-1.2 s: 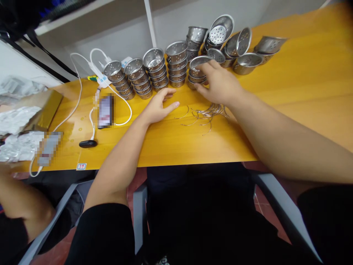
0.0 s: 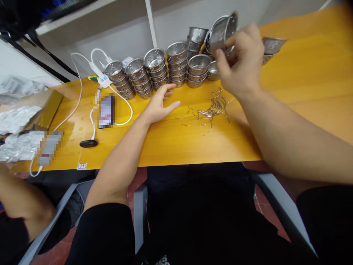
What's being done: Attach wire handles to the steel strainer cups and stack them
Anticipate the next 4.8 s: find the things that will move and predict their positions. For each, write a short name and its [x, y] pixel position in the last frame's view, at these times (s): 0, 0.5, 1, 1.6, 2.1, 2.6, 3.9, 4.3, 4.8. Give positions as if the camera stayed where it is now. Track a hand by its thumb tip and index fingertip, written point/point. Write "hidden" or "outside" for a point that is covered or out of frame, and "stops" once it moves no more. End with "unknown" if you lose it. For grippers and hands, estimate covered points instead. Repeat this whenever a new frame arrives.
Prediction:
perforated steel strainer cup: [222, 35] [173, 94] [171, 93] [172, 95] [167, 88] [175, 91] [199, 59] stops
left hand: [179, 105]/[176, 86] [185, 105]/[178, 78] [182, 107]/[176, 80] [182, 110]/[177, 84] [175, 103]/[166, 79] [178, 104]/[173, 85] [175, 102]/[174, 86] stops
right hand: [216, 54]/[213, 59] [170, 109]/[175, 107] [175, 106]/[175, 99] [175, 106]/[179, 101] [181, 104]/[183, 99] [179, 102]/[177, 90] [201, 68]/[200, 70] [198, 70]/[195, 73] [222, 70]/[215, 60]

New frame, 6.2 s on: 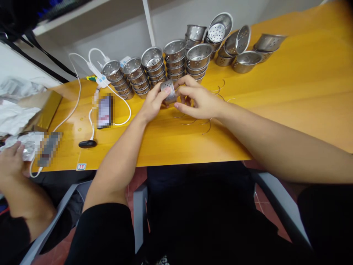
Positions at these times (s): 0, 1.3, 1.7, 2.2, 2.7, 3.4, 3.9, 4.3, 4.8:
perforated steel strainer cup: [169, 91] [168, 86] [176, 79] [205, 36] [200, 44] stops
perforated steel strainer cup: [242, 39] [242, 39] [242, 39] [242, 39] [242, 39] [242, 38] [244, 40] [255, 31] [265, 6]
perforated steel strainer cup: [231, 43] [231, 43] [231, 43] [231, 43] [231, 43] [231, 43] [230, 48] [241, 39] [239, 13]
left hand: [169, 88]/[170, 93] [176, 94]/[166, 76] [177, 95]/[171, 77] [176, 101]/[174, 87] stops
right hand: [172, 112]/[174, 104] [178, 107]/[183, 101] [176, 98]/[175, 94] [204, 60]/[194, 54] [194, 64]/[189, 59] [231, 65]/[230, 54] [226, 64]/[228, 56] [235, 53]/[237, 45] [258, 8]/[253, 21]

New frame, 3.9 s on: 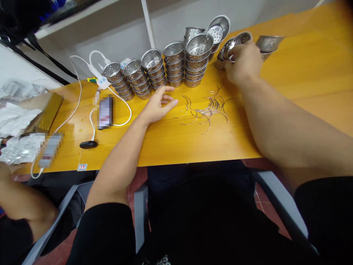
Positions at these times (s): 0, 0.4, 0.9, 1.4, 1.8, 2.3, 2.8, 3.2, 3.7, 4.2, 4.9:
perforated steel strainer cup: [240, 41] [251, 33] [260, 9] [175, 80] [169, 93] [168, 93] [169, 93] [169, 93] [165, 89] [166, 88] [169, 89]
perforated steel strainer cup: [227, 49] [238, 41] [234, 17] [159, 92] [161, 96] [159, 96] [159, 96] [159, 96] [155, 93] [156, 93] [159, 95]
left hand: [174, 104]/[174, 92] [174, 104]/[174, 92] [175, 103]/[174, 91] [172, 94]/[169, 77] [175, 105]/[173, 87] [173, 105]/[171, 88] [175, 104]/[171, 85] [175, 104]/[172, 86] [169, 94]/[165, 84] [171, 97]/[166, 83] [171, 102]/[170, 83]
right hand: [224, 65]/[225, 57] [232, 54]/[234, 47] [253, 11]/[249, 23] [167, 102]/[170, 100] [168, 111]/[173, 110] [173, 115]/[176, 106] [177, 109]/[179, 101] [177, 105]/[181, 99] [187, 106]/[189, 105] [191, 110]/[190, 114] [174, 109]/[173, 101]

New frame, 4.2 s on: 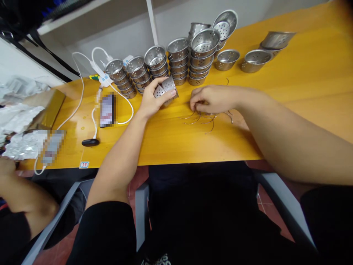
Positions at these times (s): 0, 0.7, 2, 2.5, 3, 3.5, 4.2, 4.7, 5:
perforated steel strainer cup: [169, 86] [172, 87] [186, 89] [186, 89] [186, 89] [186, 89] [186, 89] [179, 97] [178, 104]
perforated steel strainer cup: [159, 91] [162, 93] [171, 94] [170, 91] [173, 92] [173, 92] [163, 81] [169, 85] [174, 90]
left hand: [174, 95]/[169, 80] [174, 100]/[173, 81] [170, 90]/[172, 97] [179, 96]/[173, 89] [182, 102]/[177, 91] [181, 102]/[177, 89] [167, 91]/[158, 69] [174, 96]/[166, 80] [177, 102]/[170, 84]
right hand: [194, 109]/[193, 113] [177, 108]/[176, 100] [174, 114]/[168, 108] [174, 102]/[174, 97] [180, 103]/[177, 101] [181, 109]/[185, 98] [196, 111]/[200, 103] [183, 104]/[180, 98] [180, 101]/[179, 84]

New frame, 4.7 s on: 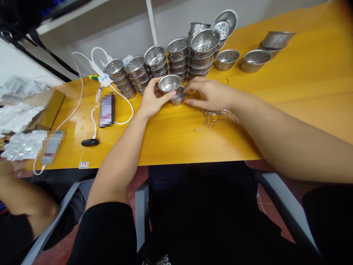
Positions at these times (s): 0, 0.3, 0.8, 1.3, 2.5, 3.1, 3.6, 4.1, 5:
perforated steel strainer cup: [179, 96] [178, 104] stops
perforated steel strainer cup: [169, 85] [174, 90] [176, 94] [177, 94] [177, 97] stops
perforated steel strainer cup: [227, 60] [227, 60] [227, 60] [227, 60] [192, 61] [175, 84] [172, 87] [175, 89] [169, 84]
left hand: [174, 96]/[166, 80] [177, 101]/[170, 84] [180, 107]/[175, 90] [179, 108]/[173, 84] [185, 104]/[174, 65] [173, 99]/[174, 72] [168, 93]/[174, 73] [172, 100]/[175, 75] [173, 98]/[169, 72]
right hand: [183, 104]/[180, 98] [180, 101]/[179, 84] [180, 102]/[178, 97] [219, 43]/[218, 57] [186, 79]/[194, 89] [178, 110]/[179, 103] [180, 94]/[181, 97] [180, 103]/[186, 95] [188, 103]/[193, 91]

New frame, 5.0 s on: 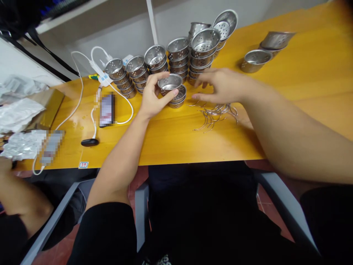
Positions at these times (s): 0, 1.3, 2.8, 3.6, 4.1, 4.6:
perforated steel strainer cup: [169, 84] [175, 88] stops
nested steel strainer cups: [225, 24] [225, 24] [211, 14] [171, 81] [173, 84] [173, 84]
left hand: [173, 98]/[169, 72] [177, 105]/[169, 74] [178, 99]/[160, 58] [182, 106]/[172, 64] [182, 105]/[175, 65] [181, 107]/[177, 65]
right hand: [188, 103]/[193, 91] [223, 40]/[218, 43] [208, 45]/[208, 36] [179, 108]/[166, 87] [183, 98]/[179, 87] [191, 89]/[192, 85]

